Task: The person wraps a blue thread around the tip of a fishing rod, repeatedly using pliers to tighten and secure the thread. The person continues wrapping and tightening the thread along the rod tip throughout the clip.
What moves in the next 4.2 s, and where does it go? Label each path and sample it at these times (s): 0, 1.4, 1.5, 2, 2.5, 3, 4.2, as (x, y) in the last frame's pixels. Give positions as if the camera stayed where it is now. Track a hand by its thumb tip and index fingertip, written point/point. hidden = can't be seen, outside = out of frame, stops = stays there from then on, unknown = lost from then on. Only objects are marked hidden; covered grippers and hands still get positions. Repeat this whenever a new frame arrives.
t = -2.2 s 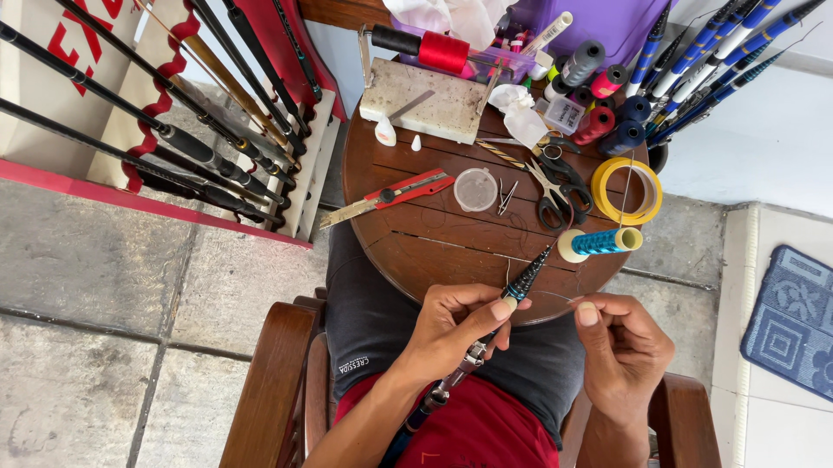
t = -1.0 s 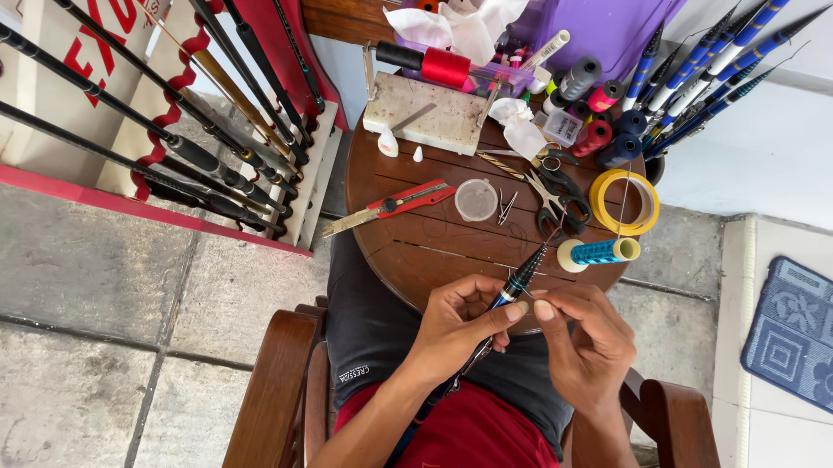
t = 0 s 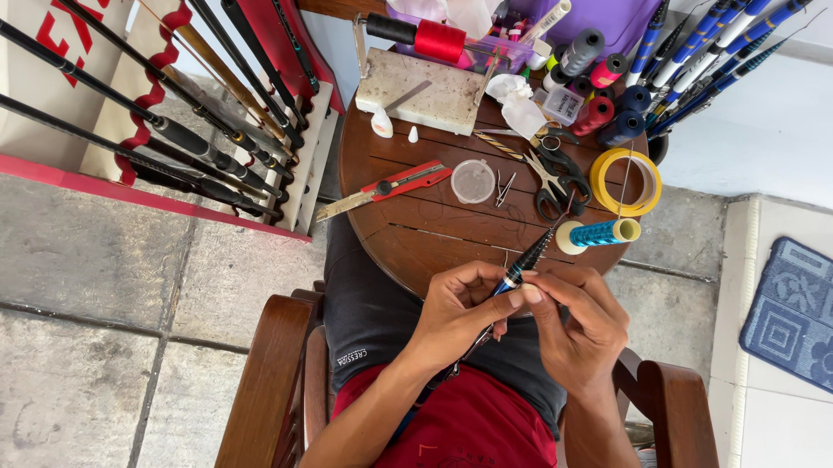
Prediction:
blue and black telescopic fishing rod: (474, 341) (462, 338) (459, 336) (447, 339) (451, 344) (453, 347) (485, 340)
strand of blue thread: (528, 279) (549, 273) (547, 276) (523, 265) hidden hidden hidden
left hand: (524, 298)/(519, 289) (511, 288)/(507, 283) (503, 283)/(505, 287) (487, 274)/(509, 283) (491, 283)/(500, 294) (495, 289)/(504, 297) (503, 321)/(513, 326)
right hand: (530, 287)/(532, 276) (577, 286)/(573, 284) (572, 286)/(570, 284) (538, 276)/(533, 280) (523, 273)/(513, 275) (536, 272)/(525, 279) (586, 259)/(572, 265)

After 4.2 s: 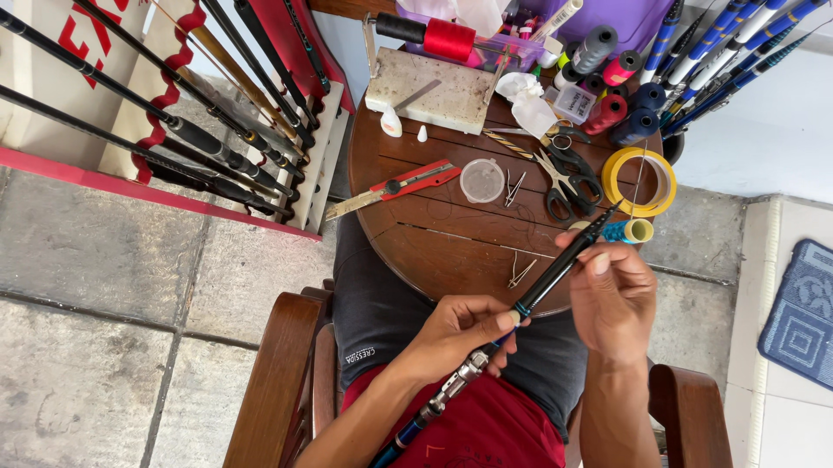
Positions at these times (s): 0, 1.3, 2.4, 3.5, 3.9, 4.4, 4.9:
blue and black telescopic fishing rod: (495, 339) (468, 351) (473, 356) (480, 352) (481, 354) (471, 347) (470, 340)
strand of blue thread: hidden (539, 309) hidden (558, 309) (546, 307) hidden hidden
left hand: (513, 321)/(523, 326) (527, 317)/(514, 292) (525, 320)/(522, 286) (523, 332)/(522, 290) (521, 338)/(523, 295) (525, 326)/(514, 278) (514, 310)/(510, 269)
right hand: (598, 259)/(584, 265) (560, 308)/(556, 311) (548, 307)/(547, 317) (567, 318)/(566, 328) (555, 313)/(554, 325) (518, 332)/(518, 329) (506, 346)/(506, 348)

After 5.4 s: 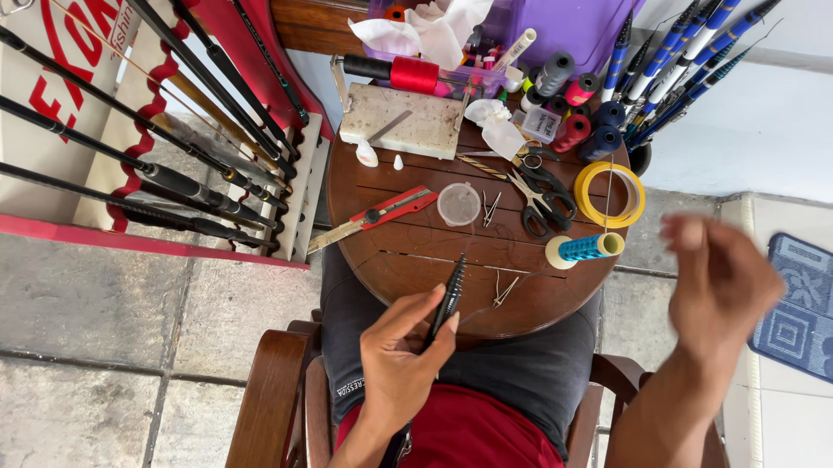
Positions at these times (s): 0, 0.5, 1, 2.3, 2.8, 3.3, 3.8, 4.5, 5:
blue and black telescopic fishing rod: (424, 358) (417, 347) (406, 346) (406, 350) (413, 361) (413, 363) (414, 360) (418, 359) (419, 365)
long thin needle: (608, 195) (609, 191) hidden (490, 262) (490, 318) (494, 322) (557, 251) (606, 195) (595, 198)
left hand: (455, 322)/(445, 288) (446, 311)/(436, 278) (435, 304)/(426, 275) (439, 308)/(430, 279) (448, 321)/(439, 289) (449, 327)/(440, 293) (447, 323)/(438, 290) (450, 320)/(441, 287) (454, 324)/(447, 291)
right hand: (691, 222)/(672, 221) (603, 195)/(608, 197) (574, 237)/(570, 225) (522, 283)/(527, 301) (516, 334)/(521, 326) (523, 337)/(528, 332) (685, 261)/(677, 282) (619, 187)/(624, 205) (659, 221)/(656, 234)

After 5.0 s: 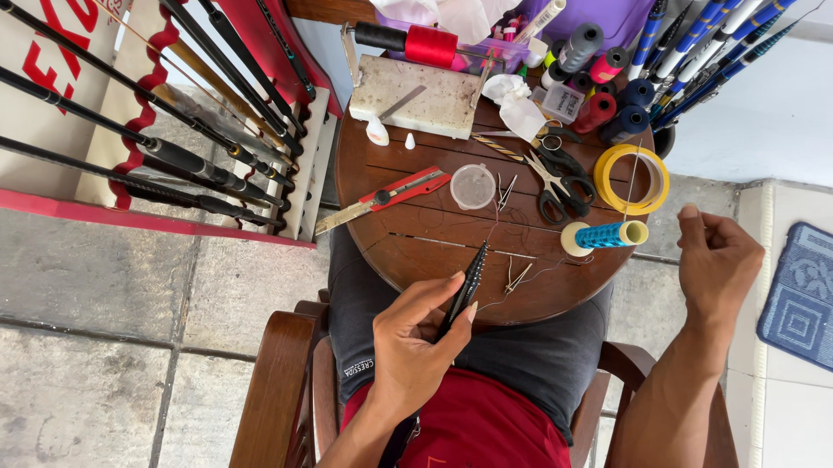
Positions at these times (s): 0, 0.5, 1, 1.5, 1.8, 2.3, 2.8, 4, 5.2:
blue and black telescopic fishing rod: (433, 351) (437, 350) (434, 352) (437, 354) (440, 357) (449, 360) (454, 362) (448, 362) (458, 353)
brass-coloured metal spring clip: (517, 278) (517, 278) (514, 284) (531, 329) (559, 317) (514, 278) (495, 275) (518, 240) hidden
left hand: (471, 310)/(465, 276) (472, 311)/(466, 277) (471, 313)/(464, 279) (472, 313)/(475, 281) (479, 319)/(445, 265) (491, 324)/(453, 263) (498, 325)/(490, 282) (502, 317)/(483, 261) (498, 331)/(483, 307)
right hand: (688, 206)/(684, 220) (550, 284)/(553, 279) (510, 278)/(521, 283) (526, 332)/(536, 345) (571, 344)/(563, 332) (534, 309)/(516, 229) (520, 313)/(492, 266) (536, 280)/(522, 222) (533, 317)/(518, 276)

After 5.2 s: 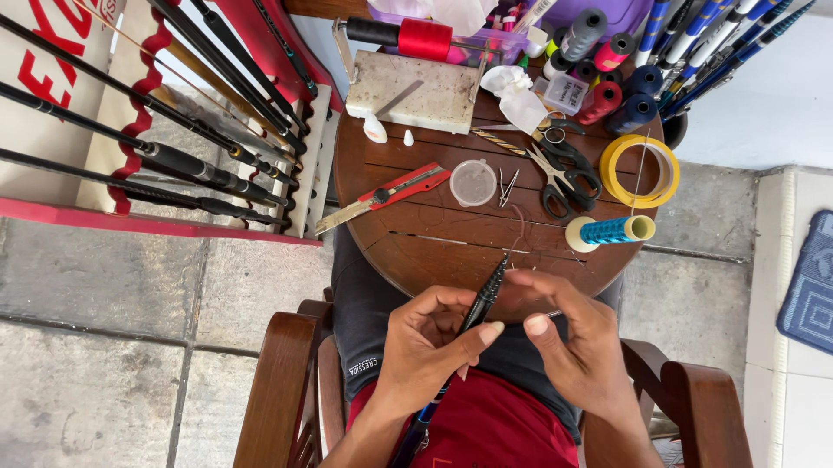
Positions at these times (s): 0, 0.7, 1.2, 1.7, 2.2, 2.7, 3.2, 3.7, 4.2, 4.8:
strand of blue thread: (513, 298) (513, 309) (518, 309) (521, 310) (522, 314) (523, 315) (523, 320) (521, 324) (525, 316) (524, 315)
left hand: (495, 332)/(480, 308) (478, 329)/(465, 309) (483, 326)/(463, 312) (488, 331)/(471, 312) (479, 318)/(498, 319) (491, 332)/(469, 315) (491, 336)/(472, 321) (487, 340)/(470, 327) (476, 328)/(485, 315) (478, 329)/(472, 333)
right hand: (529, 319)/(515, 276) (548, 316)/(553, 323) (556, 315)/(558, 325) (553, 319)/(555, 324) (551, 323)/(553, 328) (561, 326)/(560, 331) (561, 330)/(564, 337) (556, 337)/(556, 340) (568, 326)/(568, 329) (561, 321)/(562, 330)

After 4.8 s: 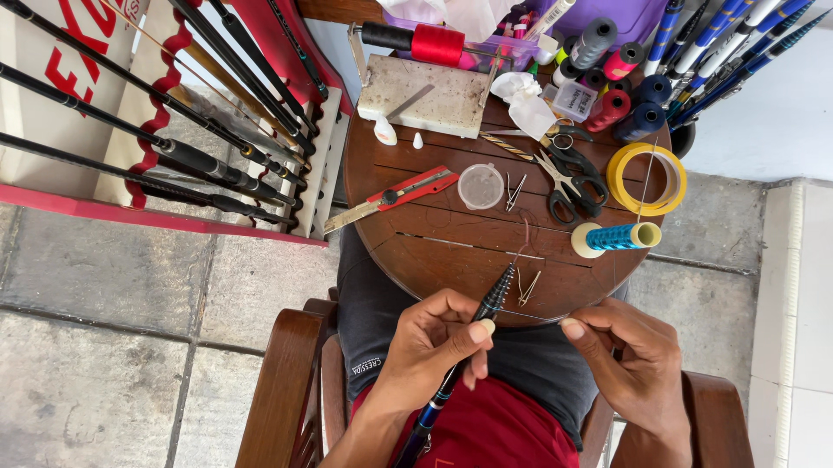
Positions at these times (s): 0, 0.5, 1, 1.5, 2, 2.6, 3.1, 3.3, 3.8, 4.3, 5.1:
blue and black telescopic fishing rod: (458, 363) (457, 359) (456, 360) (457, 359) (464, 361) (470, 363) (477, 362) (476, 361) (477, 363) (475, 364) (470, 364)
left hand: (486, 328)/(480, 332) (485, 319)/(488, 316) (493, 331)/(487, 316) (492, 332)/(483, 313) (501, 333)/(480, 318) (495, 315)/(517, 319) (515, 332)/(518, 310) (517, 333)/(517, 320) (526, 332)/(530, 325) (537, 319)/(531, 326) (534, 309)/(526, 324)
right hand: (568, 323)/(569, 333) (575, 330)/(575, 333) (567, 331)/(570, 336) (569, 320)/(572, 330) (566, 322)/(570, 330) (561, 320)/(565, 324) (554, 320)/(558, 321) (553, 320)/(557, 323) (551, 322)/(555, 325) (544, 322)/(549, 328) (552, 317)/(545, 298)

